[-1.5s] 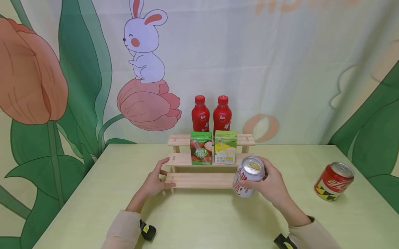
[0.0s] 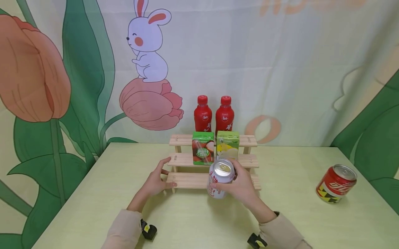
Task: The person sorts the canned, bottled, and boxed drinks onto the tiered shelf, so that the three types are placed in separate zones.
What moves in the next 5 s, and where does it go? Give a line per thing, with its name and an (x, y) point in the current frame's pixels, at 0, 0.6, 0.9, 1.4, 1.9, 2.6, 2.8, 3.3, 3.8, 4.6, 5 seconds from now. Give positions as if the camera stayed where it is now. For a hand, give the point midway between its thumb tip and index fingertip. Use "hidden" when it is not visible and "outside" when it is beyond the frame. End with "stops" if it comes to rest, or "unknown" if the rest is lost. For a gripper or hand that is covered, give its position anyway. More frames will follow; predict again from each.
white and silver drink can: (221, 178) (211, 177) (206, 175) (203, 173) stops
right hand: (216, 168) (206, 167) (203, 165) (200, 162) (200, 161) (204, 161) (206, 162) (212, 165) (221, 167) (236, 171) (242, 174)

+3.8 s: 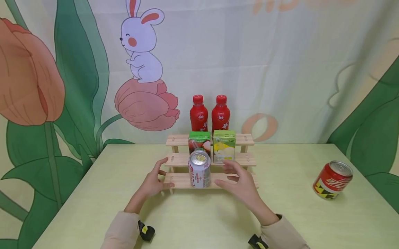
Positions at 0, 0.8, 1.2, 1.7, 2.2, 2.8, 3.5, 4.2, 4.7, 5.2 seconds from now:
right hand: (218, 167) (233, 170) (239, 173) (248, 174) (261, 174) (274, 171) (293, 172) (318, 173) (340, 172) (331, 170)

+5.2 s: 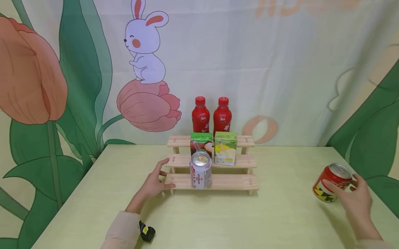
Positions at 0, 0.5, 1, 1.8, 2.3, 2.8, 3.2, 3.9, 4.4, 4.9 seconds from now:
red cola can: (332, 183) (333, 182) (331, 182) (330, 181) (326, 182) (319, 182) (313, 181) (301, 182) (290, 180) (277, 179)
right hand: (330, 172) (326, 172) (326, 171) (323, 170) (320, 171) (313, 171) (306, 171) (295, 170) (285, 168) (271, 168)

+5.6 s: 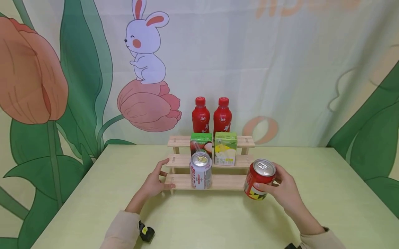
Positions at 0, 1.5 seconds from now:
red cola can: (259, 179) (232, 172)
right hand: (255, 168) (228, 162)

